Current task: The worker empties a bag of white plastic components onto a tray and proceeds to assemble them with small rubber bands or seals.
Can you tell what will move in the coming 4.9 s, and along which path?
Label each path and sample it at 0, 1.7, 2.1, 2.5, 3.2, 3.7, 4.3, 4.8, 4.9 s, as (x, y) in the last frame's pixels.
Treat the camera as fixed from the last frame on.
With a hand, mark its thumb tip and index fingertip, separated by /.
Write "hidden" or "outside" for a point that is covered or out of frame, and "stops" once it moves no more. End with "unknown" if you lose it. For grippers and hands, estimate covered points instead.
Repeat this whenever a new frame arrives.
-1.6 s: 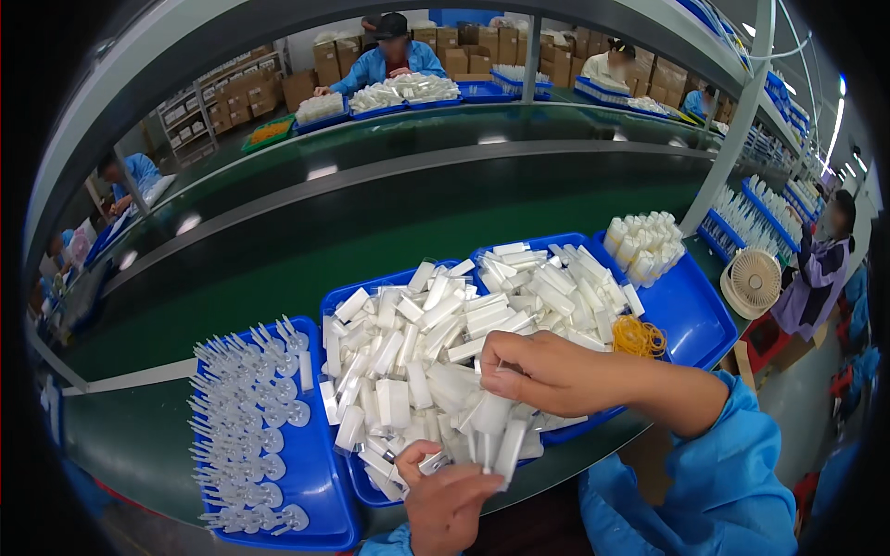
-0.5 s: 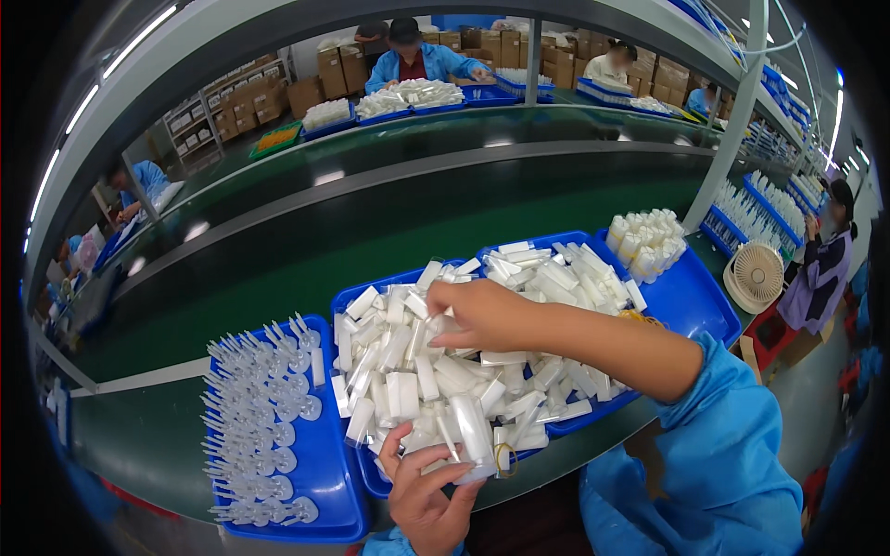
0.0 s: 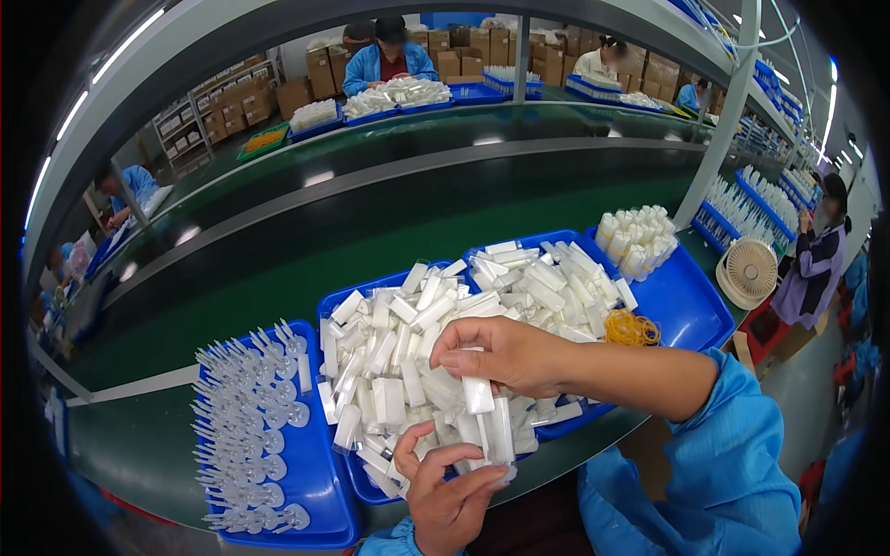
clear pronged holder with white pieces: (489, 442) (531, 501) (474, 462) (433, 530) (491, 479) (506, 459) (473, 477) (528, 458) (517, 463)
yellow rubber band: hidden (616, 329) (571, 362) (545, 447) (510, 467) (539, 485) (525, 466) (522, 453) (518, 465)
left hand: (503, 477)/(499, 471) (570, 519)/(561, 501) (525, 459)/(508, 449) outside/(471, 533) (509, 467)/(404, 412) (519, 451)/(429, 391) (519, 466)/(390, 412) (540, 491)/(418, 399) (548, 496)/(428, 405)
right hand: (442, 358)/(439, 367) (604, 322)/(614, 320) (573, 354)/(573, 349) (587, 376)/(576, 411) (562, 465)/(493, 421) outside (579, 452)/(527, 395) (537, 496)/(530, 465) (538, 507)/(524, 489)

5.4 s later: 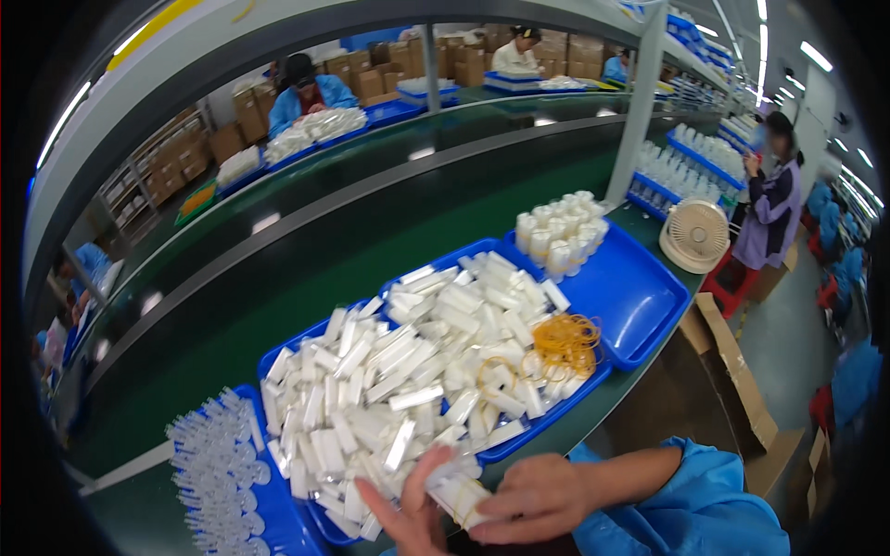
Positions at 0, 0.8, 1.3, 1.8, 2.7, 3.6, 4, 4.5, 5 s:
clear pronged holder with white pieces: (460, 496) (604, 221) hidden hidden hidden hidden hidden hidden hidden
clear pronged holder with white pieces: hidden hidden hidden (361, 536) (446, 509) (388, 500) (396, 492) (409, 491) (417, 517)
white plastic piece: hidden hidden (447, 307) (436, 408) (459, 452) (395, 485) (402, 477) (416, 480) hidden
white plastic piece: hidden hidden hidden hidden hidden (335, 360) (371, 425) (394, 438) (405, 511)
left hand: (501, 529)/(375, 469) (268, 511)/(251, 489) (243, 496)/(228, 479) (368, 554)/(357, 548) (445, 528)/(444, 523) (400, 529)/(375, 518) (402, 522)/(396, 517) (411, 515)/(406, 509) (418, 535)/(397, 528)
right hand: (502, 529)/(480, 531) (603, 214)/(607, 215) (454, 321)/(444, 295) (426, 406)/(404, 369) (449, 432)/(454, 427) (363, 365)/(347, 357) (347, 414)/(336, 401) (384, 424)/(388, 413) (385, 495)/(395, 495)

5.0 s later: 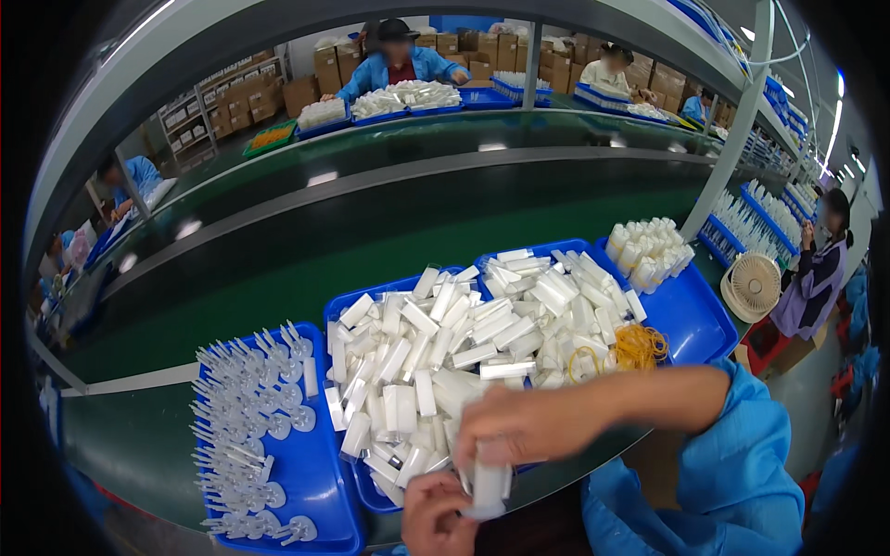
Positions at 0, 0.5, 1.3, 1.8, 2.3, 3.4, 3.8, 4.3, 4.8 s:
clear pronged holder with white pieces: (487, 489) (455, 473) (496, 474) (482, 469) (451, 463) (518, 464) (544, 486) (535, 507) (540, 509)
white plastic piece: (488, 480) (467, 460) hidden hidden hidden hidden hidden hidden hidden
white plastic piece: hidden (404, 316) (490, 424) (474, 456) (458, 451) hidden hidden hidden hidden
white plastic piece: hidden hidden hidden hidden (437, 334) (528, 424) (553, 464) hidden hidden
left hand: (482, 509)/(463, 499) (455, 508)/(435, 493) (486, 501)/(489, 502) (482, 501)/(460, 488) (462, 499)/(449, 492) (517, 500)/(521, 497) (537, 505)/(516, 496) (570, 544)/(566, 495) (580, 531)/(567, 509)
right hand: (478, 459)/(475, 463) (400, 329)/(405, 304) (481, 399)/(481, 397) (469, 413)/(461, 414) (438, 330)/(429, 320) (520, 409)/(520, 394) (541, 467)/(541, 445) (562, 555)/(532, 538) (585, 369)/(585, 341)

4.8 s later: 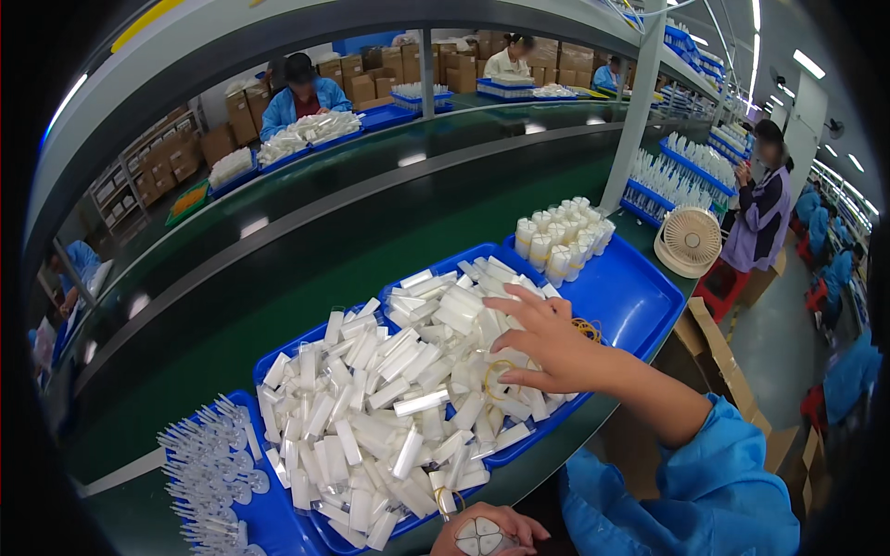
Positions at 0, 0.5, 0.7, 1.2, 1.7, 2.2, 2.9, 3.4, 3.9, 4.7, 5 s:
clear pronged holder with white pieces: (481, 537) (469, 525) (467, 522) (440, 516) outside (396, 529) (593, 289) (576, 269) (571, 279) stops
clear pronged holder with white pieces: hidden hidden hidden hidden hidden hidden hidden hidden (235, 465) (448, 517) (454, 513)
white plastic piece: hidden hidden hidden hidden hidden hidden hidden hidden (432, 372) (439, 442) (449, 446)
yellow rubber band: (498, 375) (491, 184) (542, 185) stops
yellow rubber band: hidden hidden (541, 358) (521, 446) (493, 495) (453, 520) (587, 288) hidden hidden hidden hidden
left hand: (530, 551)/(512, 531) (516, 533)/(500, 525) (513, 526)/(499, 520) (494, 507)/(472, 497) (495, 555)/(459, 514) (449, 520)/(325, 467) outside/(294, 537) (270, 510)/(257, 493) (254, 491)/(245, 481) (446, 540)/(439, 533) (445, 535)/(444, 528)
right hand: (508, 383)/(501, 354) (516, 256)/(522, 215) (541, 367)/(538, 353) (511, 435)/(519, 428) (583, 366)/(585, 415) (530, 481)/(465, 453) (592, 310)/(601, 281) (569, 278)/(581, 243) (444, 381)/(429, 363) (415, 411)/(398, 410) (426, 419)/(421, 423)

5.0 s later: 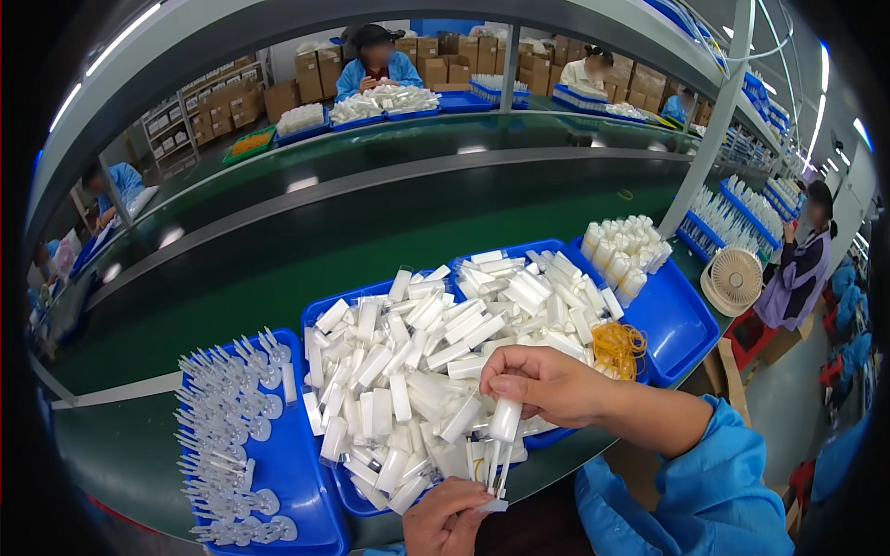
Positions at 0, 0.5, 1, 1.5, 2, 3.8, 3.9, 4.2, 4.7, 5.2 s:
clear pronged holder with white pieces: (495, 484) (502, 494) (466, 476) (488, 459) (495, 458) (462, 488) (459, 483) (440, 465) (475, 460) (489, 469)
white plastic piece: (506, 416) (517, 475) (473, 464) (503, 451) (510, 451) hidden hidden hidden hidden hidden
white plastic piece: hidden hidden hidden (491, 390) (503, 410) (467, 472) (463, 466) (443, 454) hidden hidden
white plastic piece: hidden hidden hidden hidden hidden hidden hidden hidden (457, 386) (482, 418)
left hand: (480, 506)/(483, 498) (493, 510)/(487, 501) (471, 507)/(450, 490) (482, 487)/(479, 480) (487, 484)/(489, 479) (446, 506)/(435, 493) (445, 503)/(432, 491) (437, 503)/(418, 490) (469, 499)/(462, 486) (475, 495)/(480, 493)
right hand: (492, 385)/(482, 389) (512, 480)/(510, 462) (492, 341)/(477, 325) (472, 376)/(485, 385) (496, 413)/(495, 407) (457, 484)/(453, 468) (452, 474)/(445, 457) (434, 367)/(422, 353) (447, 378)/(418, 352) (479, 407)/(481, 395)

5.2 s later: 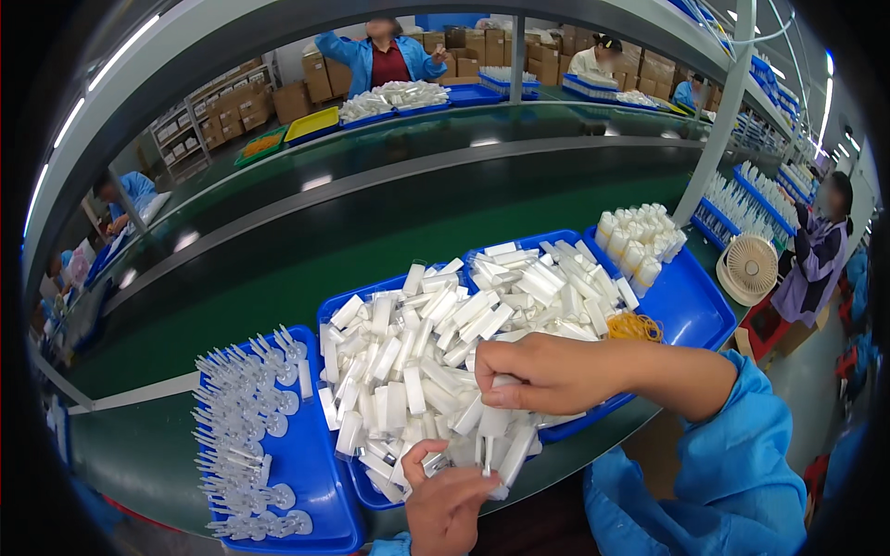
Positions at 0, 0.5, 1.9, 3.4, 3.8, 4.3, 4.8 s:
clear pronged holder with white pieces: (503, 461) (502, 486) (513, 446) (556, 480) (548, 489) (516, 474) (494, 521)
white plastic piece: (496, 410) (506, 469) hidden hidden hidden hidden hidden
yellow rubber band: hidden hidden hidden hidden (615, 335) (625, 330) (585, 449)
left hand: (489, 487)/(494, 486) (488, 489)/(472, 488) (506, 478)/(506, 473) (569, 512)/(571, 500) (585, 511)/(576, 492) (563, 482)/(549, 469) (543, 537)/(523, 493)
right hand: (493, 399)/(496, 386) (493, 460)/(488, 447) (496, 375)/(486, 368) (562, 526)/(524, 493) (608, 350)/(622, 328) (615, 319)/(618, 318) (633, 427)/(620, 443)

